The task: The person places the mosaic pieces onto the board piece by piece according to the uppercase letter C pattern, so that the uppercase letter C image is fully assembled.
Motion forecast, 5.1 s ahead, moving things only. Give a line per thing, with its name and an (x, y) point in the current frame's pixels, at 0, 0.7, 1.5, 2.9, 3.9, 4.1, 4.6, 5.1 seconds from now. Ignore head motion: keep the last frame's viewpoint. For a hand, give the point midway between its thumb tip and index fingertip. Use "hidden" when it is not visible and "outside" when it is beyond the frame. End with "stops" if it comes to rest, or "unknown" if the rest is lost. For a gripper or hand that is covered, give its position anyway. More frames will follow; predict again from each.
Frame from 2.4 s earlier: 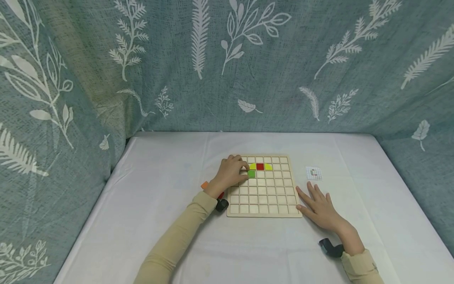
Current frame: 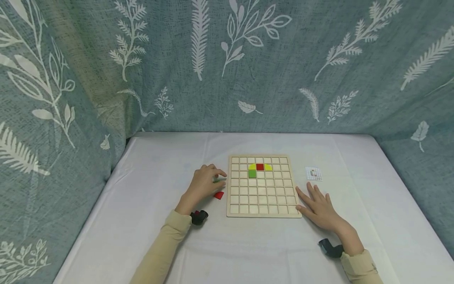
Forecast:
green square tile: (216, 180) (216, 180) (218, 182) (243, 183) (252, 182) stops
left hand: (218, 179) (205, 185) (207, 181) (232, 182) (240, 180) (240, 181) (240, 182) (233, 182)

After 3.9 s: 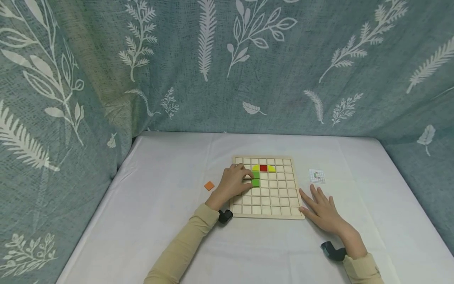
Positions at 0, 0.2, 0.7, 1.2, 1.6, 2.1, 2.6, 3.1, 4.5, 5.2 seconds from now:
red quarter-circle tile: (222, 196) (222, 196) (222, 196) (222, 196) (222, 196) (222, 196) (222, 196) (222, 195) (231, 193) (244, 191)
left hand: (244, 181) (244, 181) (244, 182) (237, 182) (228, 183) (217, 186) (211, 190) (212, 194) (222, 192) (236, 191)

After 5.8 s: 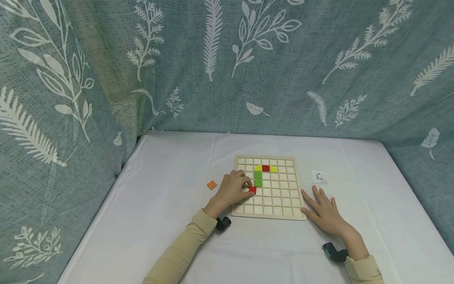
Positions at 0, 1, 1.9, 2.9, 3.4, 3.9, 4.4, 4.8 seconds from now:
left hand: (243, 190) (246, 187) (246, 187) (247, 188) (246, 189) (246, 188) (236, 187) (223, 186)

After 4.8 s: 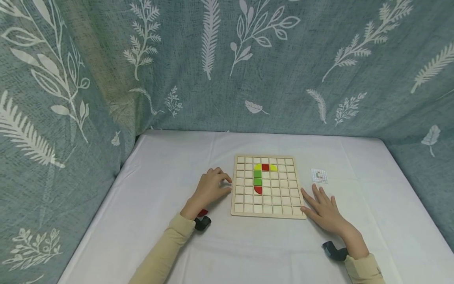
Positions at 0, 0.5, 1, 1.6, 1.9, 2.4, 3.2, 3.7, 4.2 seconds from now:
orange square tile: (210, 184) (210, 184) (210, 183) (211, 183) (215, 183) (224, 183) (241, 184) (251, 185) (261, 186)
left hand: (223, 185) (210, 184) (203, 183) (201, 183) (205, 182) (215, 182) (231, 184) (241, 184) (250, 186)

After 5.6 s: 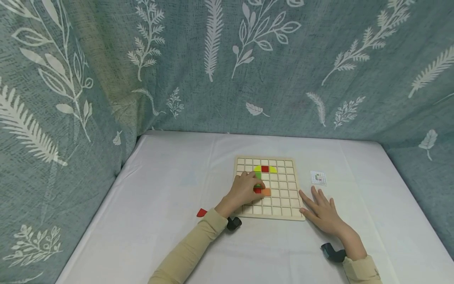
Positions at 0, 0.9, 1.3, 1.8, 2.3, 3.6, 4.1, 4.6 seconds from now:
red quarter-circle tile: (201, 213) (201, 213) (201, 213) (201, 213) (201, 213) (208, 211) (217, 209) (226, 208)
left hand: (255, 191) (237, 192) (227, 194) (215, 196) (203, 202) (198, 211) (206, 208) (215, 207)

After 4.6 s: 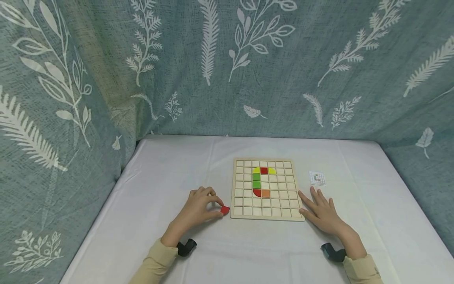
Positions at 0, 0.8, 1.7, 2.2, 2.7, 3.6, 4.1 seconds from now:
red quarter-circle tile: (225, 210) (240, 209) (259, 203) (269, 199) (273, 195) stops
left hand: (215, 209) (229, 208) (248, 202) (257, 198) (261, 195) (263, 192) (263, 192)

